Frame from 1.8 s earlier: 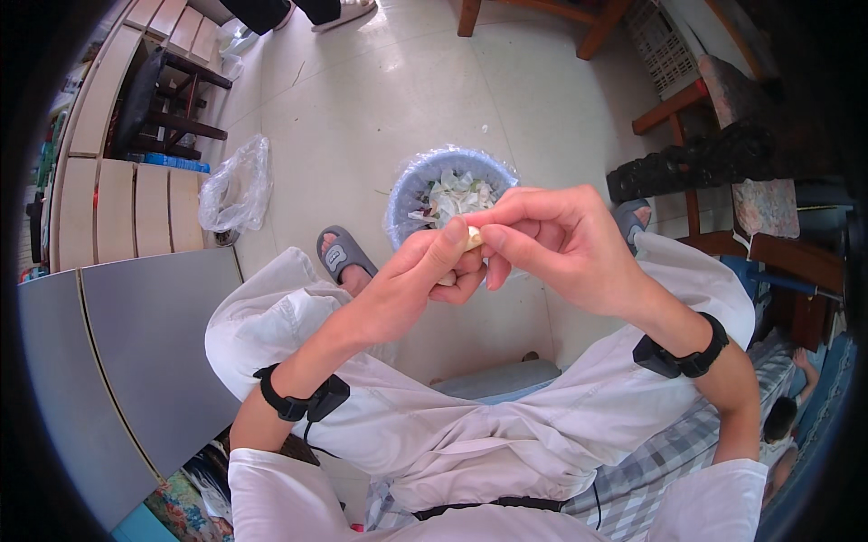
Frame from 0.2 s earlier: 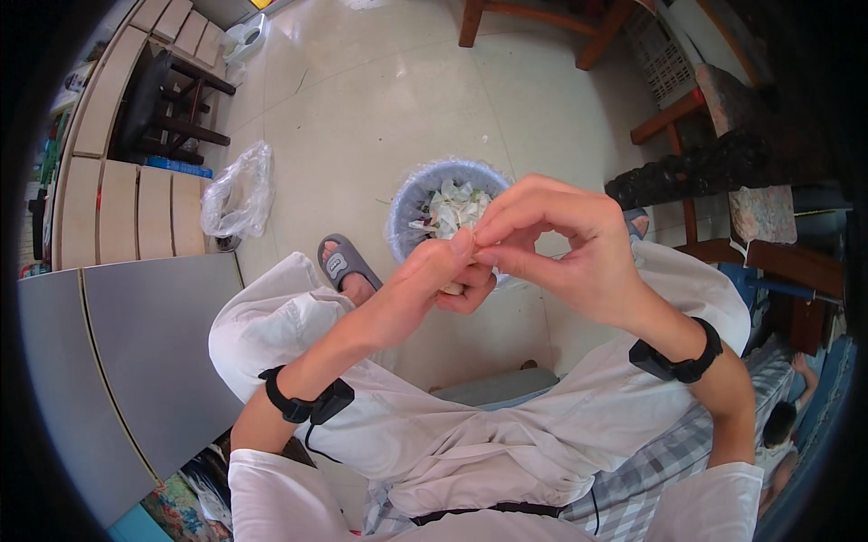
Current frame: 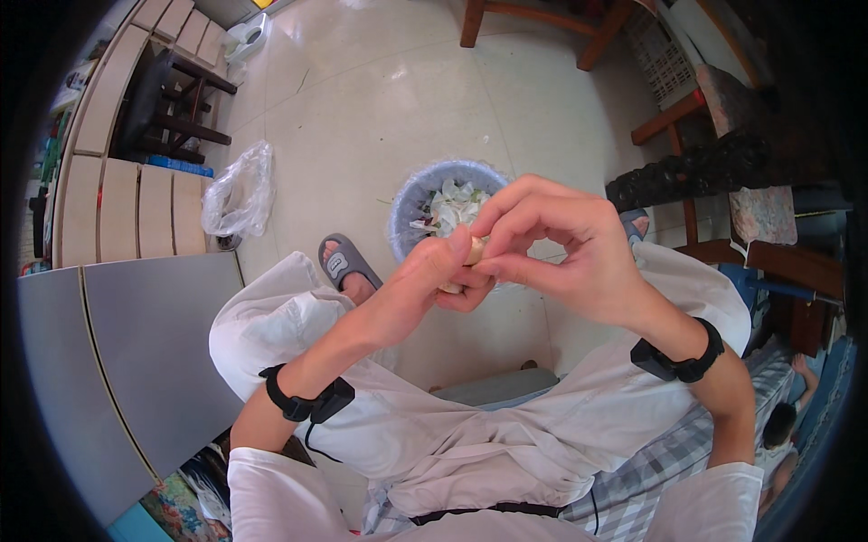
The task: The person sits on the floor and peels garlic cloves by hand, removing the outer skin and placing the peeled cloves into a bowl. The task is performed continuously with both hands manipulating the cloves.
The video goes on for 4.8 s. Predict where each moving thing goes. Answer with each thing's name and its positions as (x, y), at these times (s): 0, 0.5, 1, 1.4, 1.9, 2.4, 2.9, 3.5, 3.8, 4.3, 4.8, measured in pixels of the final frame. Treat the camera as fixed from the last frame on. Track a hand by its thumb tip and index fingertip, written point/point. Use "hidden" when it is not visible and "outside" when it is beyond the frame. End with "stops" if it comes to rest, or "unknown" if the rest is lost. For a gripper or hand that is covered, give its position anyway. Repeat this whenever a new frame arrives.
pale yellow garlic clove: (475, 251) (481, 249) (487, 236) (478, 240) (485, 241) (488, 258) (479, 243) (491, 238) (492, 245) stops
left hand: (456, 219)/(467, 291) (461, 217)/(454, 286) (473, 228)/(504, 269) (492, 240)/(499, 268) (492, 244)/(488, 271) (501, 266)/(493, 281) (497, 248)/(501, 267) (478, 232)/(508, 250) (479, 231)/(487, 266) (477, 231)/(500, 285) (479, 228)/(504, 295)
right hand: (494, 260)/(487, 246) (507, 250)/(490, 234) (512, 244)/(497, 224) (514, 250)/(502, 233) (521, 236)/(521, 223) (524, 227)/(513, 211) (509, 241)/(485, 229) (512, 237)/(485, 228) (508, 243)/(485, 238) (505, 247)/(486, 246) (506, 244)/(491, 249)

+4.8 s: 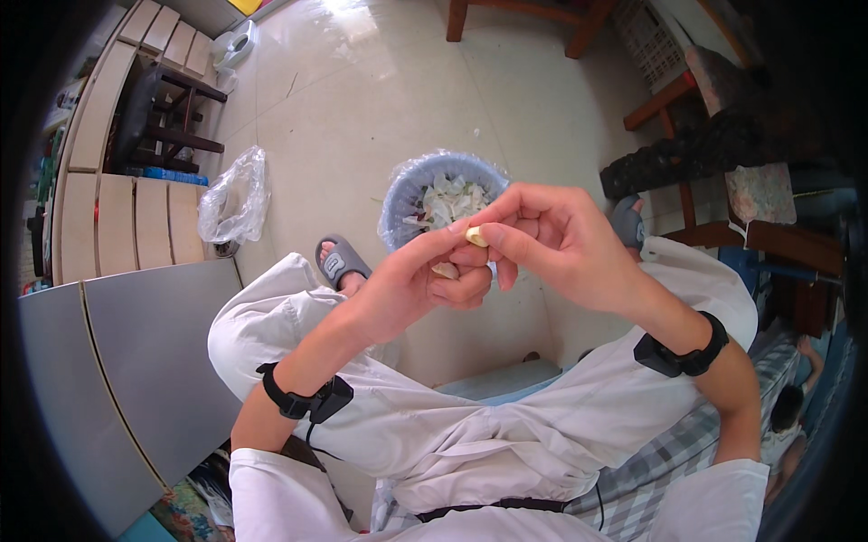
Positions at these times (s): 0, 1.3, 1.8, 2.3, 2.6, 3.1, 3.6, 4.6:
pale yellow garlic clove: (476, 236) (482, 245) (484, 250) (489, 255) (485, 245) (482, 249) (480, 242) (486, 262)
left hand: (464, 217)/(494, 284) (466, 218)/(498, 278) (465, 222)/(500, 281) (474, 236)/(499, 283) (471, 225)/(505, 275) (471, 230)/(499, 286) (469, 221)/(498, 277) (476, 245)/(478, 285)
right hand: (492, 232)/(477, 238) (497, 233)/(485, 240) (499, 236)/(487, 245) (500, 241)/(492, 249) (499, 231)/(487, 241) (497, 233)/(489, 243) (499, 223)/(485, 233) (502, 207)/(496, 217)

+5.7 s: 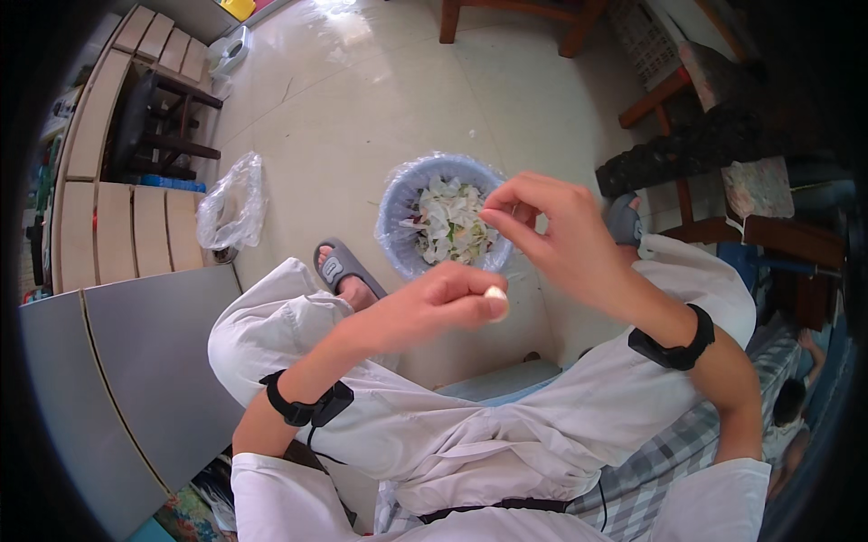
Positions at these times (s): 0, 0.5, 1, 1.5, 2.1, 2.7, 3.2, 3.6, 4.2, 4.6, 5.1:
pale yellow garlic clove: (496, 301) (522, 336) (504, 306) (478, 259) (478, 250) (474, 243) (471, 242) (472, 241) (470, 244) (471, 256) (475, 246)
left hand: (503, 301)/(463, 315) (532, 341)/(490, 349) (513, 311)/(473, 325) (485, 256)/(457, 287) (463, 232)/(491, 270) (455, 229)/(458, 282) (452, 230)/(459, 281) (453, 233)/(466, 278) (454, 235)/(455, 281) (467, 241)/(457, 283) (468, 241)/(489, 269)
right hand: (491, 217)/(494, 212) (479, 222)/(442, 203) (477, 200)/(445, 170) (490, 197)/(454, 189) (488, 260)/(477, 230) (490, 259)/(486, 237) (491, 257)/(477, 222) (490, 256)/(478, 222) (494, 242)/(480, 220) (501, 246)/(488, 232) (502, 241)/(492, 230)

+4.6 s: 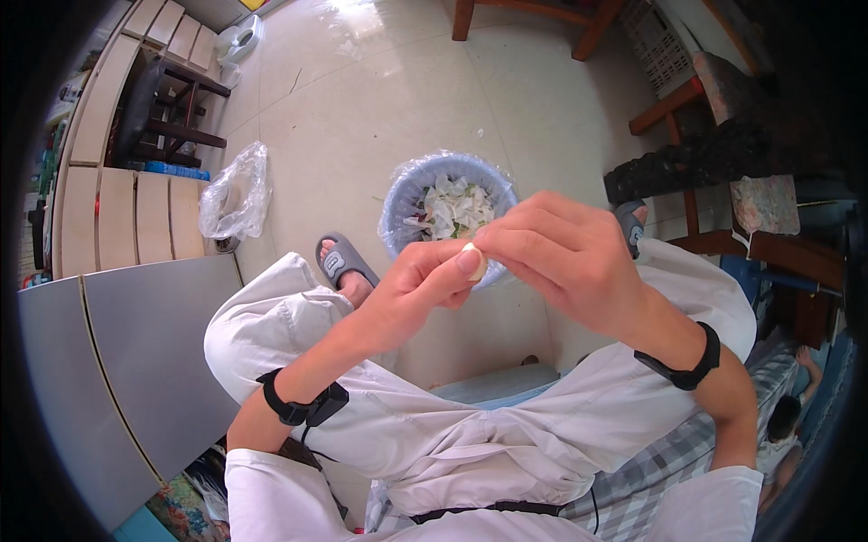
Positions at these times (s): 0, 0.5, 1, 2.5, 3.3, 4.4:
pale yellow garlic clove: (475, 263) (479, 253) (473, 252) (484, 273) (487, 251) (477, 245)
left hand: (471, 248)/(459, 290) (473, 247)/(492, 276) (460, 246)/(468, 282) (485, 269)/(479, 287) (488, 270)/(472, 248) (466, 247)/(466, 276)
right hand: (506, 253)/(494, 239) (507, 249)/(498, 237) (499, 253)/(491, 234) (493, 229)/(505, 230) (498, 264)/(485, 233) (512, 234)/(497, 217)

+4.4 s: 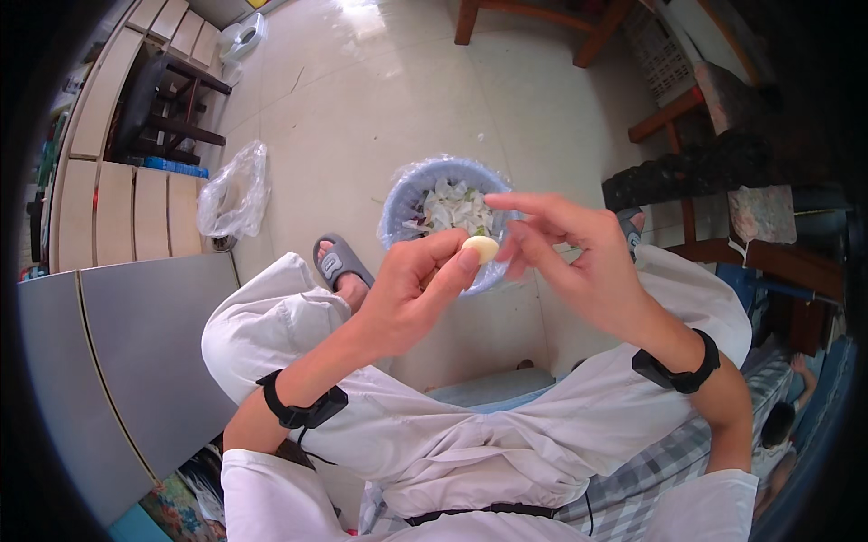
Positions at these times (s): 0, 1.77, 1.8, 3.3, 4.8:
pale yellow garlic clove: (480, 249) (487, 253) (487, 252) (491, 252) (502, 251)
left hand: (469, 252)/(468, 280) (483, 258)/(508, 283) (483, 258)/(508, 283) (475, 237)/(493, 282) (506, 267)/(485, 283)
right hand: (515, 239)/(501, 222) (511, 257)/(487, 245) (510, 256)/(486, 245) (517, 248)/(499, 235) (527, 213)/(517, 220)

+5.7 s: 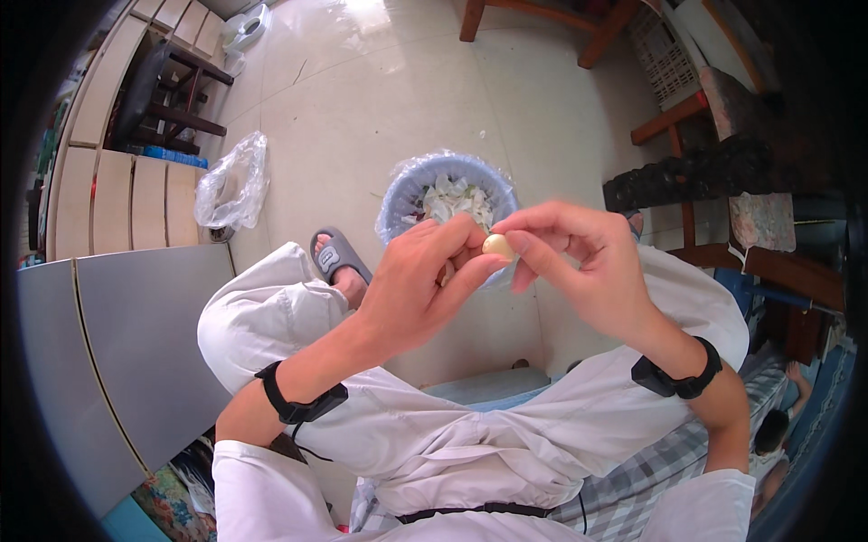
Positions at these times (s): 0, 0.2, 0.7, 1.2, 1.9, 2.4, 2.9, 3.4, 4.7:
pale yellow garlic clove: (498, 248) (497, 247) (490, 262) (489, 273) (536, 219) (490, 272) (503, 265) (487, 262) (496, 273)
left hand: (498, 261)/(474, 261) (500, 263)/(473, 261) (478, 239)/(476, 280) (474, 250)/(472, 292) (522, 207)/(513, 267) (469, 260)/(471, 316) (498, 279)/(495, 289) (476, 258)/(480, 292) (488, 259)/(504, 302)
right hand: (517, 245)/(502, 233) (517, 249)/(502, 239) (516, 250)/(500, 244) (501, 287)/(500, 252) (539, 241)/(531, 197) (508, 281)/(484, 254) (523, 275)/(503, 255) (513, 258)/(494, 257) (514, 258)/(487, 260)

